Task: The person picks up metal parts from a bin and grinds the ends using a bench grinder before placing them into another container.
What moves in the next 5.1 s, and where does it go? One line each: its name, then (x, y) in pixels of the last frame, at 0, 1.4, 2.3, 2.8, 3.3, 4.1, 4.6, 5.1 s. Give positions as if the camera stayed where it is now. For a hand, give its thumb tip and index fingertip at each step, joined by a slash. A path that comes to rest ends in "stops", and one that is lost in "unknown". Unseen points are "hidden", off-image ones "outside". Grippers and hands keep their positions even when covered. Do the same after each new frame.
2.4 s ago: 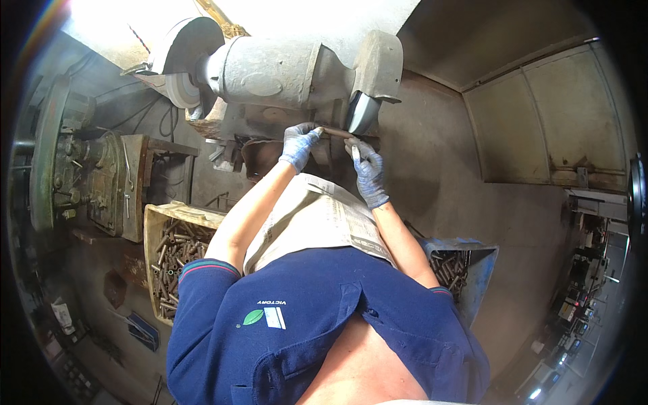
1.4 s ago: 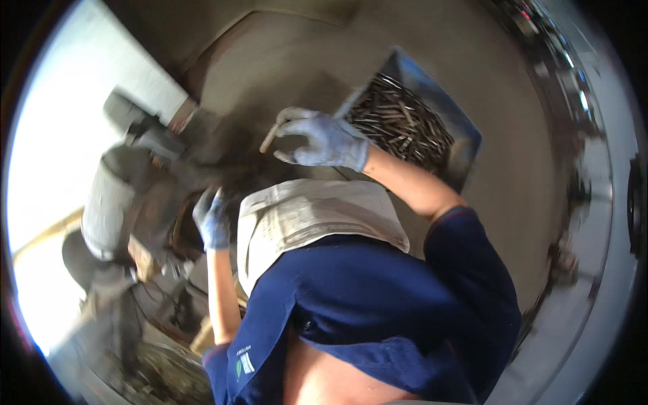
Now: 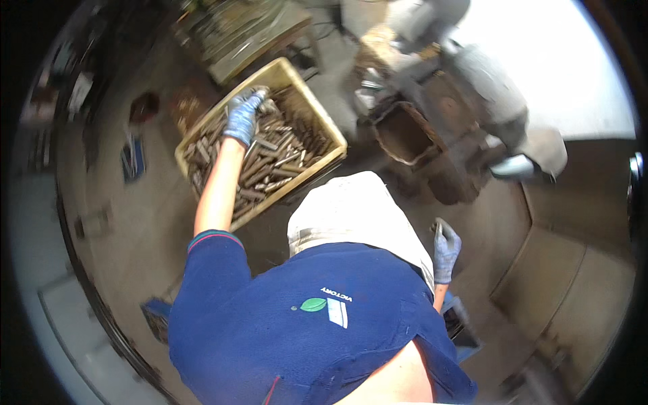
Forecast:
short brown metal tube: hidden (446, 160) (482, 180) (486, 173) (481, 166) (478, 162) (485, 168) (491, 176)
left hand: (265, 92)/(268, 89) (426, 152)/(429, 148) (474, 164)/(475, 165) (479, 161)/(479, 163) (475, 156)/(476, 157) (474, 150)/(473, 152) (472, 147)/(471, 150) (480, 162)/(480, 161)
right hand: (437, 226)/(437, 220) (441, 191)/(458, 173) (476, 205)/(483, 195) (479, 194)/(487, 187) (479, 187)/(484, 181) (477, 179)/(479, 176) (475, 193)/(489, 185) (490, 206)/(495, 193)

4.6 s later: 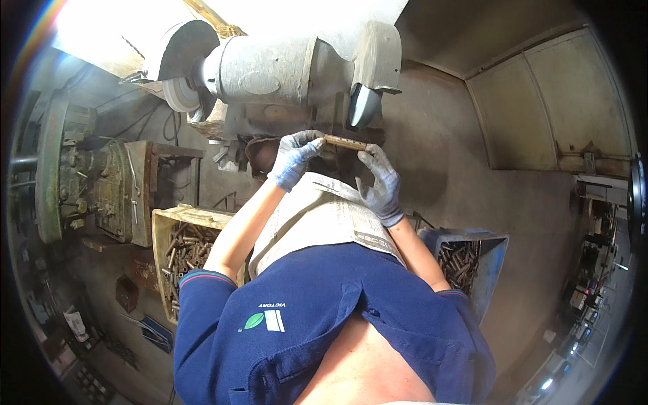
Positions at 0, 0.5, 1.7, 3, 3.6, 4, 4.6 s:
short brown metal tube: (345, 142) (356, 145) (362, 134) (338, 126) (356, 151) (355, 140) (351, 129)
left hand: (319, 137)/(322, 138) (336, 142)/(338, 140) (349, 130)/(351, 129) (321, 124)/(323, 125) (330, 155)/(333, 144) (335, 139)/(339, 139) (337, 125)/(339, 127)
right hand: (355, 174)/(361, 154) (375, 175)/(373, 154) (377, 148)/(376, 142) (351, 142)/(348, 136) (366, 186)/(371, 162) (371, 160)/(370, 150) (369, 144)/(363, 140)

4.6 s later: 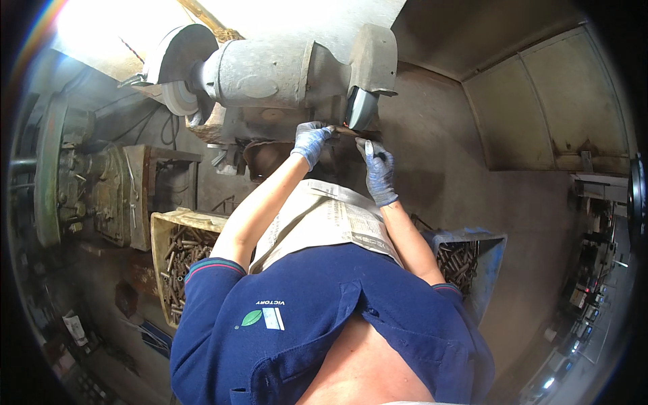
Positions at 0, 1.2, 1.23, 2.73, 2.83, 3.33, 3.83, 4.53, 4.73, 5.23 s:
short brown metal tube: (347, 132) (468, 237) (470, 239) hidden hidden hidden hidden hidden hidden hidden
short brown metal tube: hidden hidden hidden hidden hidden (248, 232) (316, 197) (348, 156) (357, 142) (358, 136)
left hand: (333, 127)/(336, 129) (363, 172)/(365, 166) (359, 172)/(361, 165) (208, 284)/(205, 286) (205, 285)/(205, 286) (239, 228)/(254, 225) (306, 195)/(314, 200) (329, 153)/(331, 150) (339, 141)/(341, 139) (342, 133)/(345, 132)
right hand: (365, 146)/(359, 142) (448, 262)/(471, 251) (452, 267)/(473, 257) (347, 199)/(342, 193) (350, 202)/(344, 196) (297, 232)/(283, 220) (327, 212)/(324, 203) (365, 175)/(361, 168) (375, 160)/(370, 152) (376, 149)/(372, 144)

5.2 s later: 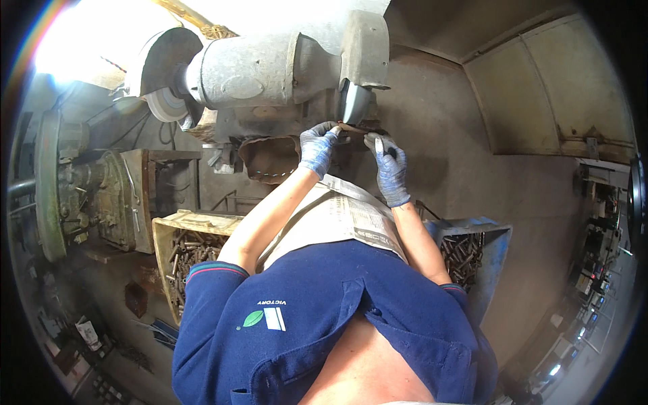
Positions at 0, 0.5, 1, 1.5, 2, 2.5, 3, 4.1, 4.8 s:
short brown metal tube: (355, 130) (340, 126) (342, 125) (331, 134) (340, 156) (351, 145) (362, 130) (347, 127) (353, 150)
left hand: (339, 126)/(341, 125) (325, 123)/(327, 123) (327, 122)/(329, 123) (310, 137)/(313, 134) (312, 158)/(315, 153) (332, 145)/(332, 140) (345, 127)/(347, 127) (332, 122)/(335, 124) (329, 150)/(330, 143)
right hand: (375, 142)/(370, 137) (363, 137)/(356, 133) (364, 136)/(356, 136) (353, 154)/(348, 144) (356, 197)/(360, 170) (369, 171)/(369, 155) (379, 146)/(375, 137) (362, 140)/(359, 138) (362, 182)/(368, 163)

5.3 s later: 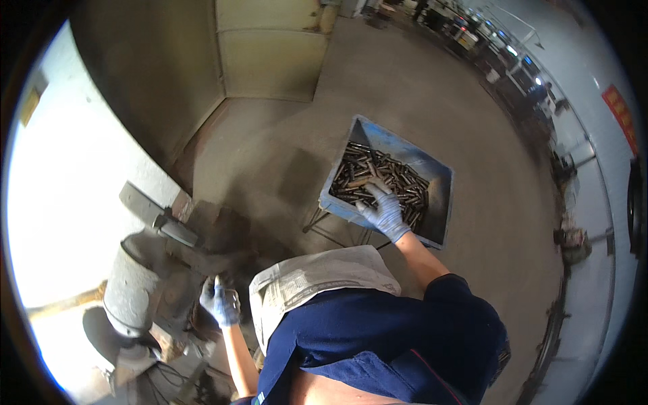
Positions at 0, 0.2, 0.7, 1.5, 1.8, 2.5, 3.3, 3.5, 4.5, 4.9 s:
short brown metal tube: hidden hidden hidden hidden hidden outside (223, 297) (222, 289) (208, 244) (213, 232)
left hand: (220, 280)/(220, 280) (209, 292)/(209, 290) (216, 396)/(213, 393) outside (293, 403)/(289, 402) outside (222, 309)/(218, 305) (220, 297)/(219, 293) (202, 259)/(203, 256) (205, 245)/(206, 243)
right hand: (358, 209)/(365, 191) (343, 202)/(350, 191) (269, 247)/(265, 247) (255, 257)/(250, 258) (263, 254)/(258, 254) (265, 266)/(259, 267) (232, 281)/(232, 288) (232, 271)/(228, 279) (227, 235)/(219, 236) (225, 222)/(221, 224)

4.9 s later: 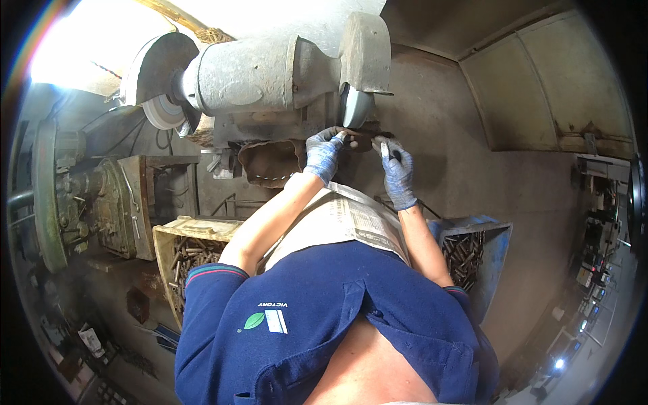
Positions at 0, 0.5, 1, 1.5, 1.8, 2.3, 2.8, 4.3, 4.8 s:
short brown metal tube: (362, 135) (334, 129) (351, 132) (329, 128) (337, 145) (347, 147) (353, 138) (341, 130) (336, 135)
left hand: (344, 132)/(347, 131) (319, 128)/(321, 128) (335, 125)/(337, 126) (311, 128)/(314, 126) (314, 147)/(317, 143) (324, 142)/(326, 146) (334, 139)/(336, 138) (328, 126)/(330, 128) (316, 139)/(318, 136)
right hand: (381, 145)/(376, 140) (355, 141)/(351, 137) (370, 141)/(364, 140) (354, 145)/(347, 138) (358, 173)/(356, 154) (362, 178)/(362, 159) (371, 159)/(369, 148) (361, 139)/(357, 139) (358, 152)/(352, 142)

